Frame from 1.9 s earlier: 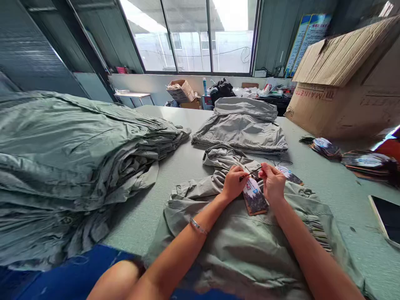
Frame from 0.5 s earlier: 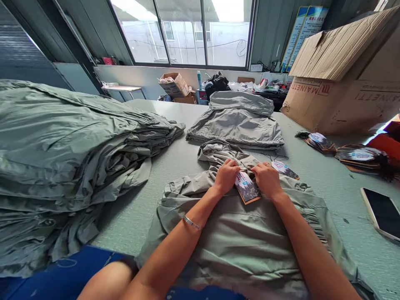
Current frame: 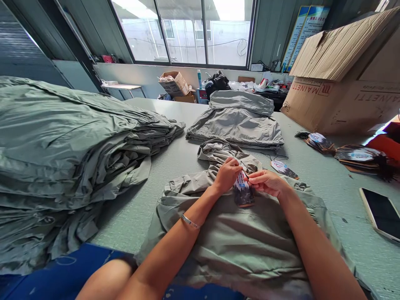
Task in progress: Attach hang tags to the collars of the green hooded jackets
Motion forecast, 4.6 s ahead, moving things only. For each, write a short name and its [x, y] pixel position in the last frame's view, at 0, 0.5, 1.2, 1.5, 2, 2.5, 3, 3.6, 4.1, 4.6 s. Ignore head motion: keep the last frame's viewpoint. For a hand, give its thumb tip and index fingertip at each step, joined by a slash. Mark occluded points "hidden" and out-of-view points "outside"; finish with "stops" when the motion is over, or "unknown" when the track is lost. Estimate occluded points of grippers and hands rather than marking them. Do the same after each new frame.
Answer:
printed hang tag: [243, 190] [249, 191] [248, 193] stops
right hand: [249, 182]/[246, 181] [255, 167]/[253, 164] [252, 168]/[250, 164] [244, 172]/[242, 170] [247, 173]/[240, 174] [245, 173]/[240, 176] [245, 173]/[247, 171] [246, 171]/[242, 172] [245, 172]/[241, 173] [244, 170]/[247, 171]

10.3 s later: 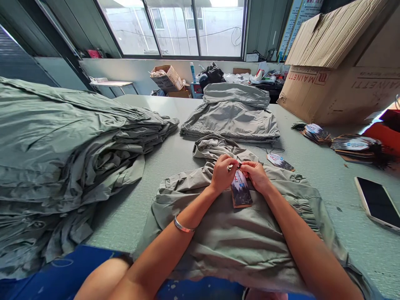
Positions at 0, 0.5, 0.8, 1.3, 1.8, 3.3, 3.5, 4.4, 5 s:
printed hang tag: [241, 189] [240, 189] [240, 189] [240, 190] [241, 190] [230, 192] [230, 194] [235, 188] [235, 190]
left hand: [237, 163]/[239, 165] [237, 161]/[239, 161] [238, 162]/[240, 162] [240, 162]/[240, 164] [239, 160]/[239, 164] [236, 160]/[238, 164] [236, 160]/[237, 164] [245, 165]/[244, 169] [242, 167]/[244, 173]
right hand: [238, 166]/[239, 166] [239, 165]/[239, 166] [239, 165]/[239, 167] [239, 167]/[239, 168] [234, 169]/[234, 169] [234, 167]/[234, 168] [234, 167]/[233, 167] [240, 163]/[240, 163] [245, 159]/[245, 160]

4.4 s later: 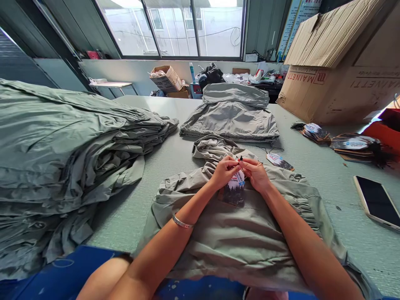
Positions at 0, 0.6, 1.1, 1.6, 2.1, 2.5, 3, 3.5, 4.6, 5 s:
printed hang tag: [235, 187] [235, 190] [235, 190] [234, 191] [234, 191] [235, 191] [236, 191] [236, 194] stops
left hand: [244, 165]/[243, 169] [241, 166]/[243, 172] [242, 165]/[242, 173] [240, 165]/[240, 173] [239, 167]/[240, 174] [239, 165]/[240, 172] [242, 167]/[240, 173] [241, 167]/[237, 178] stops
right hand: [239, 162]/[239, 162] [244, 159]/[244, 160] [246, 158]/[242, 160] [239, 163]/[239, 164] [248, 155]/[242, 160] [243, 161]/[244, 162] [241, 161]/[242, 163] [242, 161]/[243, 165] [238, 166]/[245, 175] [237, 165]/[244, 174]

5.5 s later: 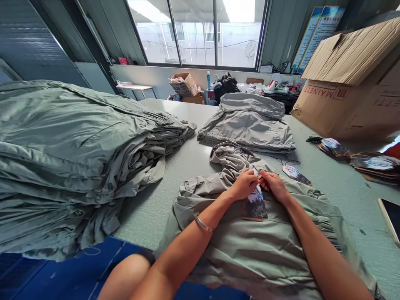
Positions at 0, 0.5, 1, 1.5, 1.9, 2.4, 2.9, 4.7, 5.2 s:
printed hang tag: [254, 203] [255, 203] [256, 207] [257, 206] [257, 198] [253, 191] [271, 191] [271, 201] [274, 206]
green hooded jacket: [251, 227] [251, 227] [251, 227] [251, 227] [251, 227] [251, 227] [256, 224] [255, 233] [257, 247]
left hand: [259, 180]/[255, 188] [260, 182]/[255, 189] [259, 181]/[253, 188] [260, 181]/[255, 190] [258, 172]/[259, 178] [253, 165]/[253, 165] [238, 158]/[244, 158] [204, 207]/[201, 200] [203, 200]/[207, 198]
right hand: [261, 170]/[261, 182] [257, 173]/[264, 184] [259, 171]/[268, 183] [261, 170]/[268, 182] [265, 167]/[262, 179] [258, 173]/[260, 180] [278, 164]/[272, 170] unknown

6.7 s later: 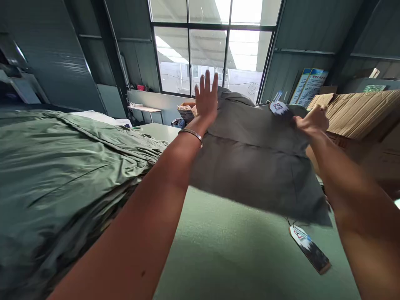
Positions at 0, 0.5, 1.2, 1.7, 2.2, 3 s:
green hooded jacket: [258, 154] [255, 167] stops
green hooded jacket: [66, 163] [66, 163] [66, 163] [64, 171] [95, 228] outside
left hand: [214, 99]/[218, 79] [211, 181]/[218, 175] [99, 211]/[99, 203] [70, 238]/[59, 253] unknown
right hand: [291, 118]/[312, 109] [268, 195]/[269, 194] [202, 238]/[202, 237] [171, 241]/[175, 248] [207, 219]/[216, 206] unknown

